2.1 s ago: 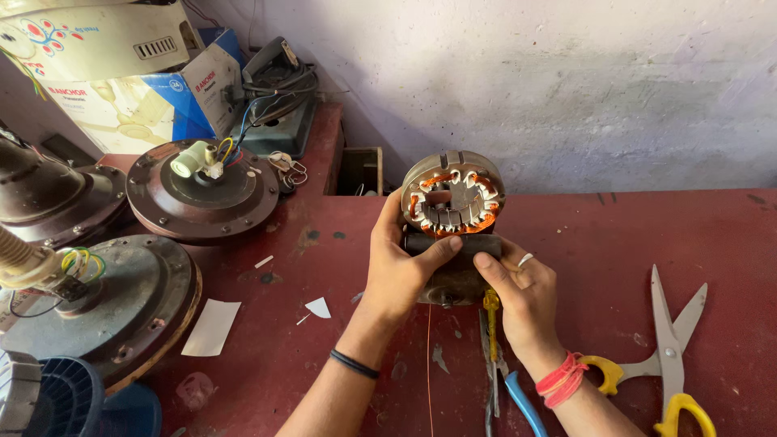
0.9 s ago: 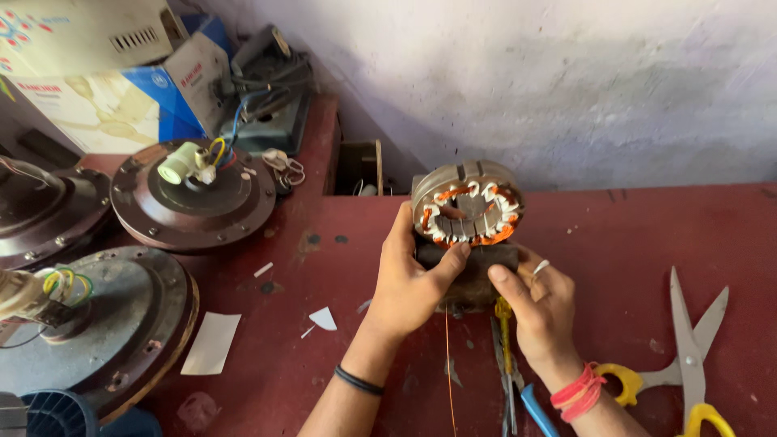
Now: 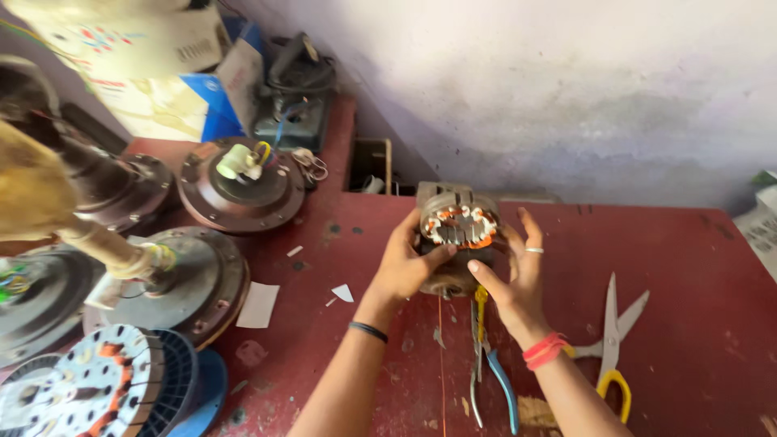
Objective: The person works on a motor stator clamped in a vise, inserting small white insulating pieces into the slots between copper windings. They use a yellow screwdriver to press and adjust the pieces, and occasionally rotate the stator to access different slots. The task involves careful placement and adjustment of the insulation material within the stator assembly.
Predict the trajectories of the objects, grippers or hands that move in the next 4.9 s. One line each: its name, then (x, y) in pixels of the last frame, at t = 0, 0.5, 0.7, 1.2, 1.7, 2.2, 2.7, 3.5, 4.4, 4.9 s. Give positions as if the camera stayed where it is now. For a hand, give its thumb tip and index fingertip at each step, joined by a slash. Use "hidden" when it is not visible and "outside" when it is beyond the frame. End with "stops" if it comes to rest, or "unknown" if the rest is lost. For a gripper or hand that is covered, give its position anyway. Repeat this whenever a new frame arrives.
yellow-handled scissors: (611, 340) (611, 340) (611, 340) (611, 340) (611, 340) (624, 355) (629, 363) (437, 358) (595, 335) (578, 334)
white insulation paper sheet: (257, 305) (257, 305) (257, 305) (257, 305) (287, 321) (322, 326) (373, 293) (376, 277) (360, 320) (346, 361)
left hand: (455, 248)/(450, 214) (450, 259)/(448, 230) (450, 258)/(442, 230) (443, 260)/(425, 218) (335, 349)/(311, 307) (328, 335)/(323, 310) (362, 302)/(378, 309) (363, 289)/(369, 287) (379, 329)/(378, 294) (395, 327)/(405, 318)
right hand: (473, 264)/(520, 211) (462, 263)/(482, 209) (460, 258)/(471, 221) (476, 273)/(489, 217) (556, 356)/(566, 339) (577, 388)/(604, 363) (607, 404)/(655, 363) (477, 401)/(448, 414) (572, 384)/(616, 347) (572, 389)/(590, 332)

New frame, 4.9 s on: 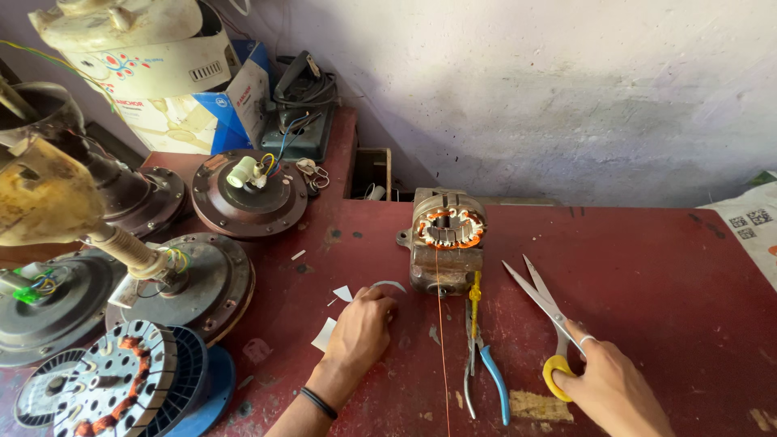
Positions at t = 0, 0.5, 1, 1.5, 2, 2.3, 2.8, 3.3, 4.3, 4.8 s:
small white insulation piece: hidden hidden hidden (413, 313) (434, 300) (443, 306) (447, 318) (454, 310) (444, 307) (450, 301)
left hand: (385, 317)/(394, 308) (380, 344)/(392, 322) (384, 331)/(388, 307) (412, 310)/(410, 288) (439, 311)/(439, 283) (445, 317)/(445, 301) (448, 322)/(449, 320) (457, 317)/(456, 306) (443, 309)/(430, 308) (445, 307)/(449, 295)
right hand: (552, 373)/(571, 319) (490, 348)/(494, 319) (408, 353)/(405, 333) (423, 325)/(419, 309) (449, 311)/(447, 297) (453, 321)/(452, 303) (458, 330)/(454, 320) (466, 324)/(468, 309) (460, 313)/(479, 309) (458, 313)/(454, 300)

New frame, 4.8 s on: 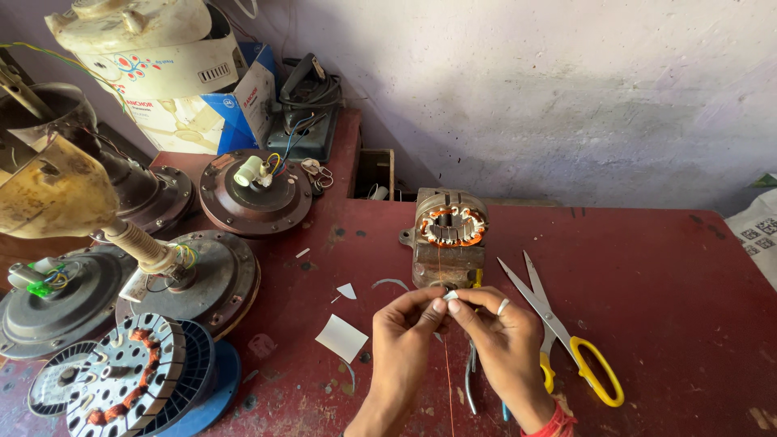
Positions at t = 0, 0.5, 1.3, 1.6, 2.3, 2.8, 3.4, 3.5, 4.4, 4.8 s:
small white insulation piece: (449, 296) (446, 299) (450, 317) (443, 318) (449, 321) (448, 309) (459, 319) (460, 319) (458, 303) (455, 301)
left hand: (443, 301)/(448, 290) (445, 308)/(449, 298) (450, 312)/(450, 299) (438, 303)/(444, 300) (445, 314)/(450, 308) (446, 314)/(442, 287) (459, 325)/(459, 299) (461, 326)/(463, 306) (459, 312)/(461, 303) (453, 309)/(456, 307)
right hand: (456, 307)/(452, 295) (455, 312)/(448, 302) (454, 325)/(448, 328) (455, 323)/(444, 326) (454, 333)/(451, 334) (458, 325)/(452, 319) (467, 333)/(463, 326) (468, 333)/(464, 324) (466, 321)/(461, 309) (465, 317)/(456, 303)

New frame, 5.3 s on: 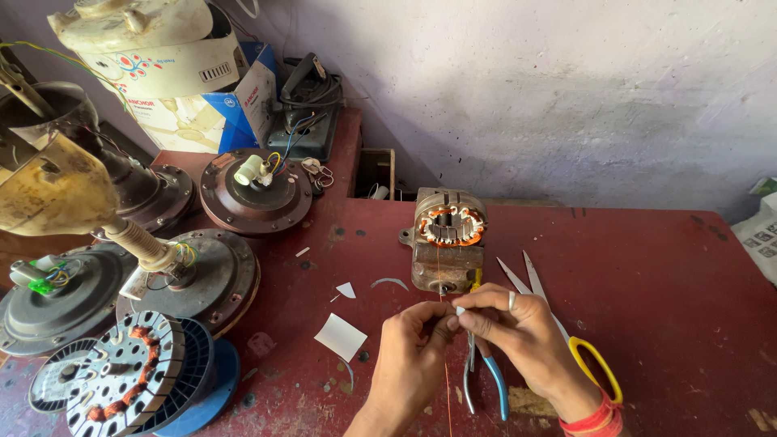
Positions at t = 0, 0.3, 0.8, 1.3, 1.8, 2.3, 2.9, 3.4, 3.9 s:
small white insulation piece: (460, 311) (458, 316) (460, 306) (462, 305) (460, 300) (457, 309) (458, 326) (453, 321) hidden
left hand: (458, 318)/(458, 313) (460, 318)/(458, 320) (461, 314)/(466, 312) (456, 310)/(457, 309) (452, 305)/(453, 298) (453, 311)/(452, 307) (451, 330)/(452, 338) (450, 326)/(445, 331) (450, 287)/(448, 294)
right hand: (465, 320)/(454, 310) (465, 318)/(459, 313) (473, 313)/(469, 305) (466, 314)/(461, 302) (465, 314)/(460, 292) (465, 316)/(461, 304) (465, 322)/(456, 322) (460, 317)/(456, 321) (461, 279)/(457, 289)

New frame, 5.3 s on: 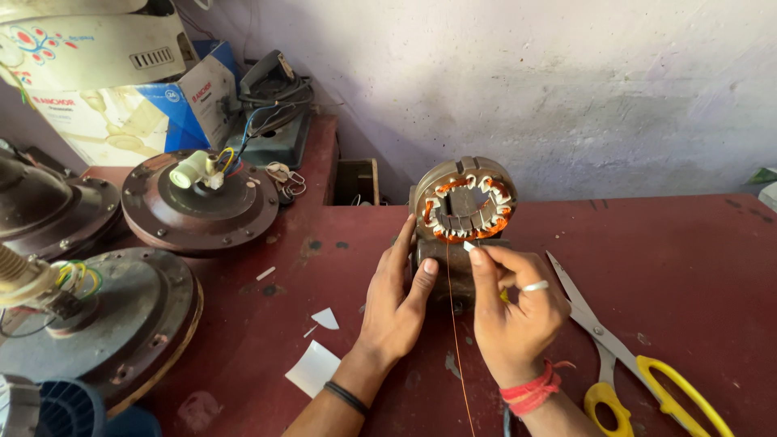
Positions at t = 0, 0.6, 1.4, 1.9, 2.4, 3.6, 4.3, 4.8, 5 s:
small white insulation piece: (469, 246) (462, 243) (466, 231) (473, 244) (503, 241) (488, 209) (358, 352) stops
copper wire strand: (456, 342) (456, 342) (456, 342) (456, 342) (456, 342) (456, 342) (456, 342) (475, 313) (496, 324)
left hand: (434, 260)/(408, 214) (444, 264)/(416, 213) (459, 237)/(449, 191) (437, 241)/(451, 191) (436, 242)/(453, 196) (420, 238)/(447, 206) (452, 258)/(454, 211) (453, 246)/(453, 213) (452, 246)/(452, 213)
right hand: (478, 254)/(488, 252) (473, 249)/(482, 249) (479, 239)/(485, 239) (486, 249)/(494, 253) (524, 247)/(525, 250) (514, 210)/(507, 214) (472, 305)/(443, 282) (488, 362)/(493, 351) (490, 317)/(487, 304)

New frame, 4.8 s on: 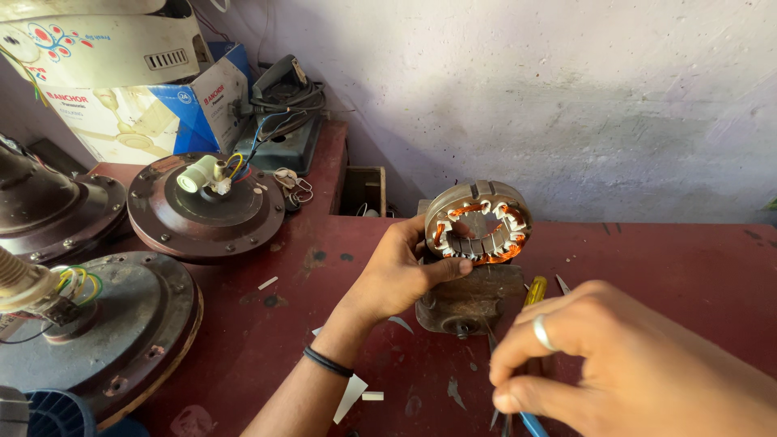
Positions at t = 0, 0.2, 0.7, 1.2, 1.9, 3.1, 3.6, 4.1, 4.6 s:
copper wire strand: (494, 346) (518, 362) (492, 347) (479, 362) (474, 358) (466, 364) (482, 366) (482, 366) (485, 389)
left hand: (470, 270)/(471, 235) (469, 270)/(470, 234) (457, 258)/(453, 198) (492, 310)/(481, 339) (463, 257)/(462, 306) (484, 278)/(465, 317) (466, 264)/(446, 201) (464, 271)/(464, 217) (479, 271)/(469, 221)
right hand: (509, 403)/(513, 390) (513, 355)/(509, 338) (480, 270)/(469, 231) (483, 280)/(467, 229) (495, 271)/(520, 198) (485, 269)/(474, 233) (484, 271)/(470, 230) (510, 276)/(531, 232) (459, 342)/(480, 351)

